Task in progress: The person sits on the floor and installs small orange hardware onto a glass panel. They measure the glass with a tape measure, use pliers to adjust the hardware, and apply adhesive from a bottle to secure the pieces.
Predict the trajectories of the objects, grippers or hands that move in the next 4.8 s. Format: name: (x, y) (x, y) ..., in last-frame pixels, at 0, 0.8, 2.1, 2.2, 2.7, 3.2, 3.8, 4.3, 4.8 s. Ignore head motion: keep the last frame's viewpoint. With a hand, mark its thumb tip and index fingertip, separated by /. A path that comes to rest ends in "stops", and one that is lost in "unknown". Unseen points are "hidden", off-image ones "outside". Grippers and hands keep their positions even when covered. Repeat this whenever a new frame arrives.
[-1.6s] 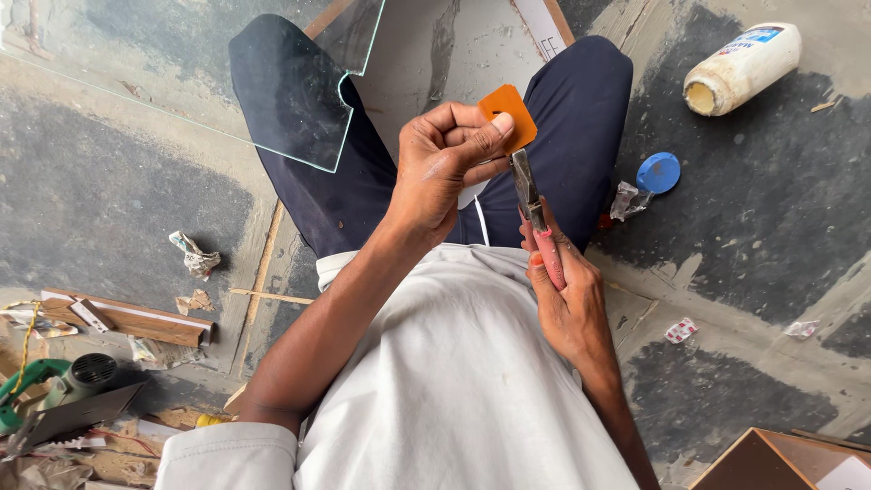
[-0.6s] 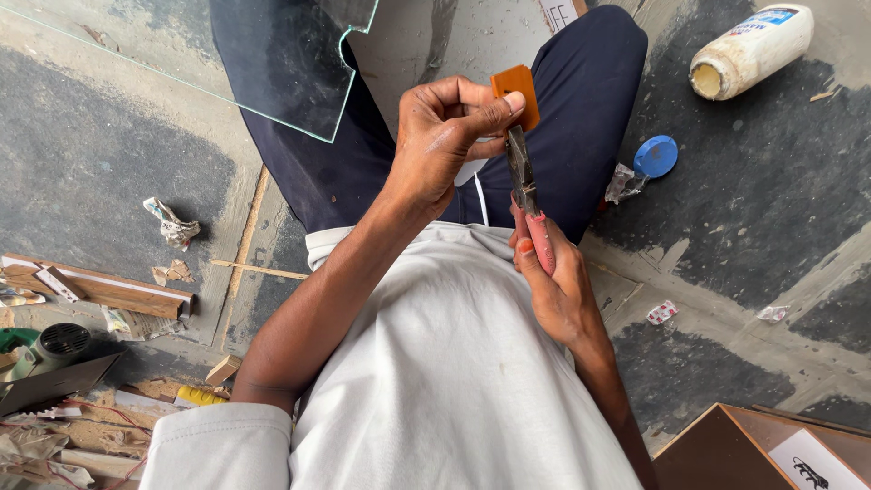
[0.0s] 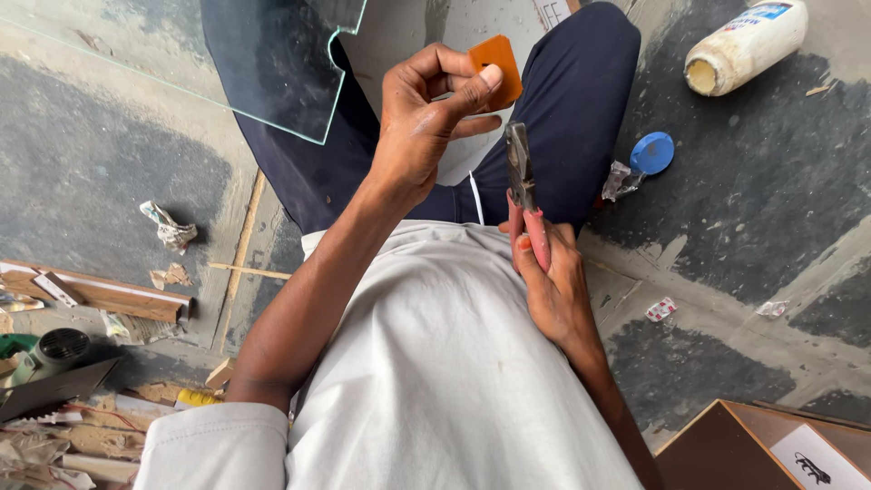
orange metal hinge clip: (497, 71) (513, 88) (500, 87) (502, 86) (517, 94) (504, 128) (501, 147) (453, 146) (415, 89)
pink-handled pliers: (527, 196) (522, 191) (590, 260) (590, 265) (610, 246) (591, 240) (554, 280) (537, 282) (533, 297)
left hand: (494, 76)/(482, 86) (493, 103)/(500, 106) (498, 97)/(499, 78) (498, 92)/(510, 72) (509, 94)/(523, 49) (506, 137)/(510, 119) (494, 139)/(503, 140) (447, 144)/(448, 133) (413, 85)/(426, 80)
right hand: (519, 238)/(519, 198) (516, 233)/(511, 200) (580, 269)/(590, 269) (578, 272)/(583, 275) (588, 258)/(600, 245) (573, 260)/(583, 248) (531, 284)/(551, 272) (532, 269)/(539, 277) (482, 280)/(515, 276)

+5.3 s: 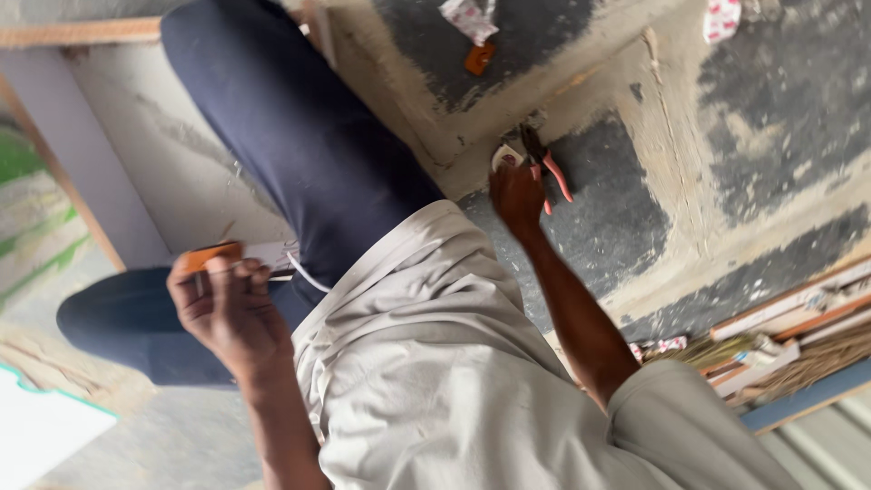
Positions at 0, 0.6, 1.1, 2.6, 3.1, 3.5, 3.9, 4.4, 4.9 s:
orange metal hinge clip: (212, 256) (308, 231) (313, 234) (306, 244) (345, 239) (351, 231) (332, 212) (306, 208) (307, 240)
orange metal hinge clip: (478, 57) (419, 119) (332, 212) (301, 262) (324, 262) (328, 251) (283, 254) (255, 267) (260, 281)
left hand: (215, 259)/(200, 251) (297, 238)/(298, 222) (300, 242)/(310, 222) (286, 252)/(302, 220) (321, 237)/(354, 226) (326, 234)/(346, 205) (340, 228)/(330, 207) (317, 220)/(296, 200) (307, 245)/(298, 232)
right hand: (483, 170)/(497, 169) (458, 72)/(477, 43) (342, 208)/(335, 190) (323, 258)/(306, 238) (346, 247)/(325, 237) (351, 233)/(336, 225) (317, 213)/(313, 200) (306, 211)/(279, 204) (313, 224)/(303, 220)

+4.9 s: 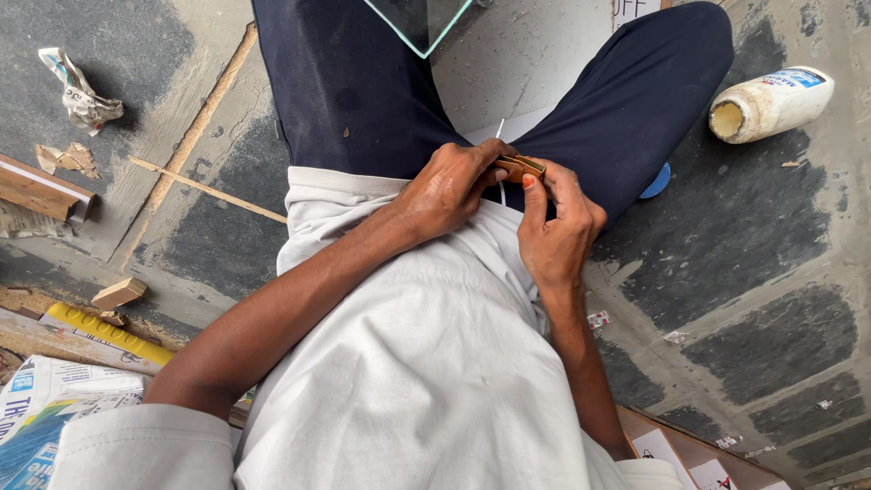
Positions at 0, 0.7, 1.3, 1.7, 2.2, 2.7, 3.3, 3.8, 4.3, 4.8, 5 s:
orange metal hinge clip: (510, 166) (502, 178) (474, 162) (429, 148) (452, 124) (482, 119) (654, 115) (634, 126) (625, 118) (617, 127) (622, 131)
orange metal hinge clip: (528, 167) (587, 178) (568, 223) (573, 220) (573, 220) hidden hidden hidden hidden hidden hidden
left hand: (506, 168)/(516, 154) (488, 185)/(508, 170) (469, 169)/(483, 159) (439, 152)/(441, 146) (464, 131)/(463, 126) (492, 132)/(484, 118) (611, 131)/(637, 118) (611, 143)/(625, 138) (601, 139)/(622, 128) (598, 143)/(614, 133) (603, 149)/(623, 134)
right hand: (533, 172)/(534, 161) (582, 181)/(586, 167) (573, 218)/(581, 212) (639, 128)/(694, 108) (661, 110)/(678, 102) (680, 87)/(668, 84) (645, 214)/(683, 179) (646, 198)/(689, 148) (624, 190)/(660, 141) (641, 220)/(673, 169) (636, 209)/(678, 151)

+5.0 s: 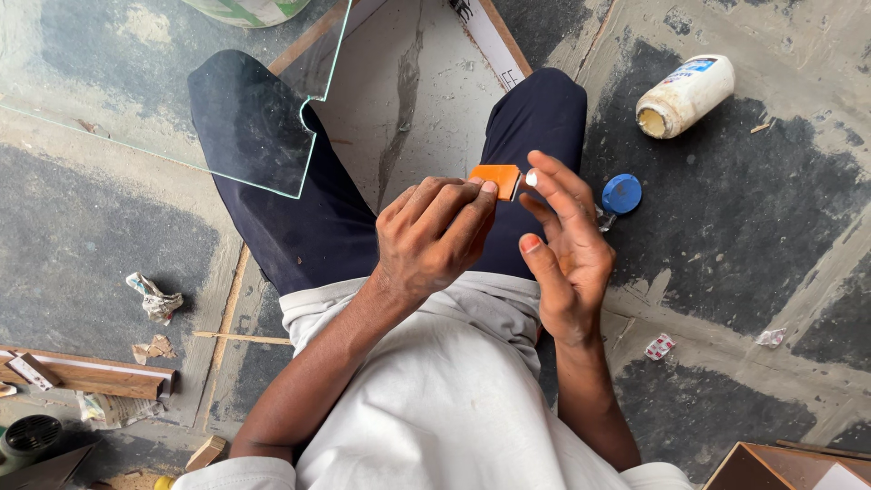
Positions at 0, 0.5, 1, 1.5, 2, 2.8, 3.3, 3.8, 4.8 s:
orange metal hinge clip: (495, 180) (504, 236) (504, 237) (501, 240) (498, 235) (490, 233) (492, 219) (507, 229) (508, 229)
left hand: (493, 198)/(493, 182) (496, 220)/(519, 219) (495, 219)/(517, 217) (494, 222)/(513, 225) (492, 218)/(509, 220) (484, 215)/(499, 220) (478, 209)/(493, 213) (495, 224)/(505, 226) (493, 226)/(501, 226)
right hand: (530, 233)/(537, 178) (554, 262)/(539, 204) (547, 259)/(529, 205) (553, 255)/(533, 235) (541, 257)/(524, 215) (547, 265)/(530, 240) (545, 267)/(532, 226) (540, 283)/(534, 212) (564, 267)/(535, 207)

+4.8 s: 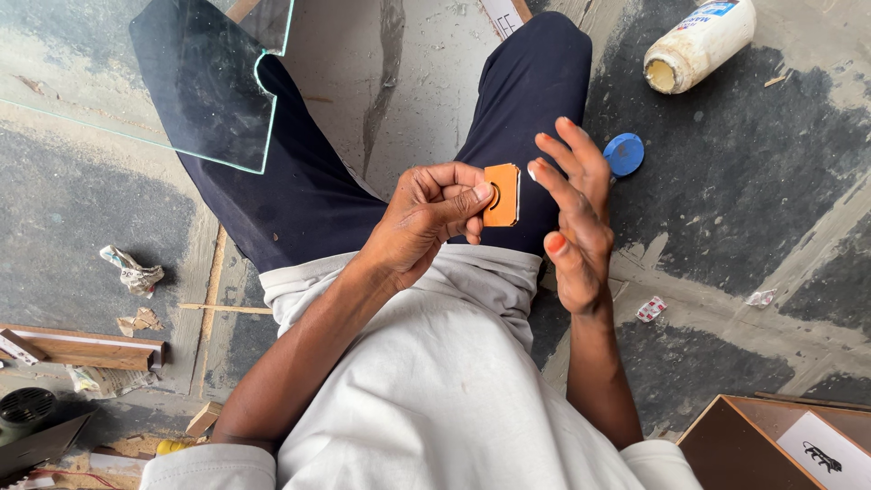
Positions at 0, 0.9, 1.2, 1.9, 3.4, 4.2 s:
orange metal hinge clip: (501, 195) (489, 184) (491, 188) (488, 186) (488, 161) (502, 170)
left hand: (485, 191)/(494, 191) (486, 197)/(475, 199) (487, 201)/(479, 201) (489, 203)/(479, 199) (477, 167)/(475, 170) (502, 185)/(492, 179)
right hand: (561, 237)/(531, 171) (498, 257)/(533, 163) (500, 254)/(522, 158) (535, 252)/(513, 198) (615, 155)/(633, 120) (518, 227)/(531, 144)

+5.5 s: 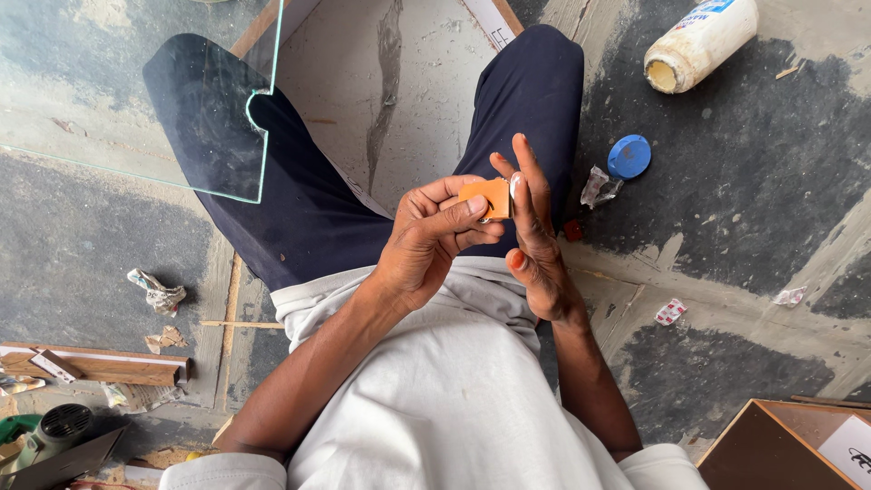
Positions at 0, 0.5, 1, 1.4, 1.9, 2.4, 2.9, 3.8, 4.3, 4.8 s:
orange metal hinge clip: (486, 199) (485, 196) (476, 188) (493, 208) (495, 209) (499, 218) (496, 216) (498, 216) (500, 214) (493, 205)
left hand: (476, 199)/(492, 189) (478, 199)/(488, 186) (473, 194)/(475, 178) (489, 220)/(468, 221) (489, 218)/(470, 230) (489, 222)/(475, 235) (488, 222)/(469, 236) (487, 220)/(473, 237) (491, 218)/(475, 233) (485, 210)/(465, 225)
right hand: (523, 261)/(522, 177) (577, 275)/(524, 222) (573, 276)/(510, 228) (505, 285)/(534, 182) (537, 280)/(519, 192) (561, 274)/(522, 209) (560, 272)/(517, 210) (574, 267)/(540, 182) (552, 286)/(523, 199) (520, 240)/(511, 196)

